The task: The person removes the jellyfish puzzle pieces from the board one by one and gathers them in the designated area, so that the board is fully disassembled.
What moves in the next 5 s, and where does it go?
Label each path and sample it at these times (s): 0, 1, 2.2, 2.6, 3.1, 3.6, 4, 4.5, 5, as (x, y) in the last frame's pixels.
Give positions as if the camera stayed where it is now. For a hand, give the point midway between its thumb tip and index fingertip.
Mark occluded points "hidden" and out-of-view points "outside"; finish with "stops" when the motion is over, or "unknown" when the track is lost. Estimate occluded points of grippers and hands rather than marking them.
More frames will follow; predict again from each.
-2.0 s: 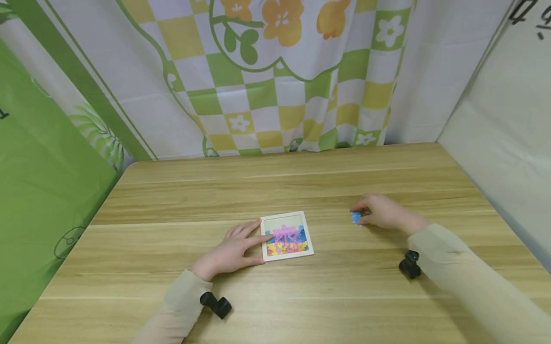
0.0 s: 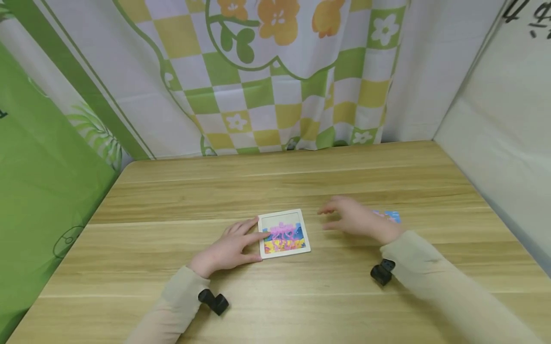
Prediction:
pink and dark blue edge puzzle piece: (296, 231) (296, 231) (296, 230) (295, 229) (295, 228) (295, 224) (300, 225) (324, 227) (352, 224)
right hand: (324, 220) (296, 232) (295, 231) (295, 231) (294, 231) (294, 225) (299, 226) (322, 229) (350, 225)

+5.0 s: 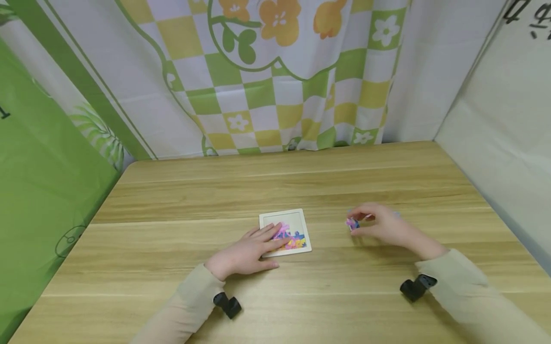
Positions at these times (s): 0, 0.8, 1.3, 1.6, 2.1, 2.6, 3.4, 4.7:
pink and dark blue edge puzzle piece: (353, 224) (400, 222) (406, 225) (403, 228) (399, 233) stops
right hand: (351, 225) (395, 222) (400, 226) (397, 230) (394, 233) (392, 233) (378, 230) (294, 224)

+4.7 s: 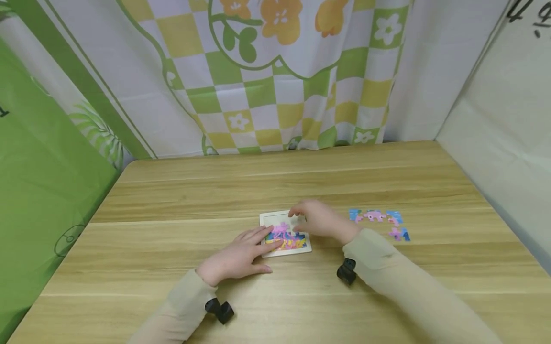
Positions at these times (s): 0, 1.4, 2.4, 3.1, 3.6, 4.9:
pink tentacle centre puzzle piece: (283, 231) (284, 231) (284, 231) (285, 230) (289, 226) (303, 227)

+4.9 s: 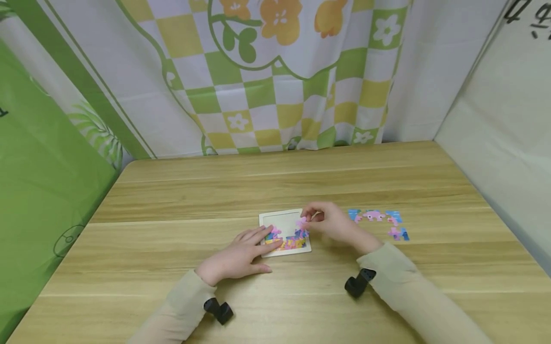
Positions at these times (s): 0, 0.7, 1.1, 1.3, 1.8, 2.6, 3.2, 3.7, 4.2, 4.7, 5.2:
pink tentacle centre puzzle piece: (303, 226) (325, 235) (351, 231) (362, 231) (377, 230) stops
right hand: (305, 222) (325, 231) (350, 227) (360, 227) (375, 227) (377, 227) (377, 227) (377, 226) (373, 226) (352, 226) (313, 228)

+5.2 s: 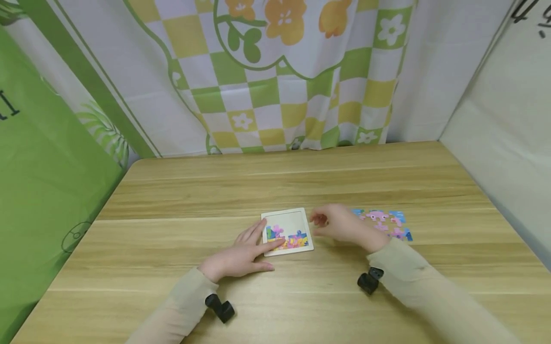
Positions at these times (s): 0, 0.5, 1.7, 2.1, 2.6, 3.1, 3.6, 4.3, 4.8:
green, blue and pink edge puzzle piece: (274, 232) (274, 232) (274, 232) (274, 231) (274, 231) (273, 231) (273, 233) (279, 230) (290, 240)
right hand: (316, 227) (286, 227) (279, 231) (279, 233) (280, 232) (279, 231) (279, 231) (285, 228) (296, 238)

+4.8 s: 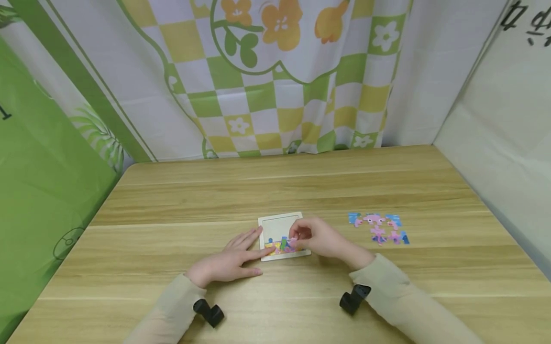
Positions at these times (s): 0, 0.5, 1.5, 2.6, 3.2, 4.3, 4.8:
green, blue and pink edge puzzle piece: (288, 244) (308, 245) (352, 233) (359, 233) stops
right hand: (294, 242) (315, 244) (357, 231) stops

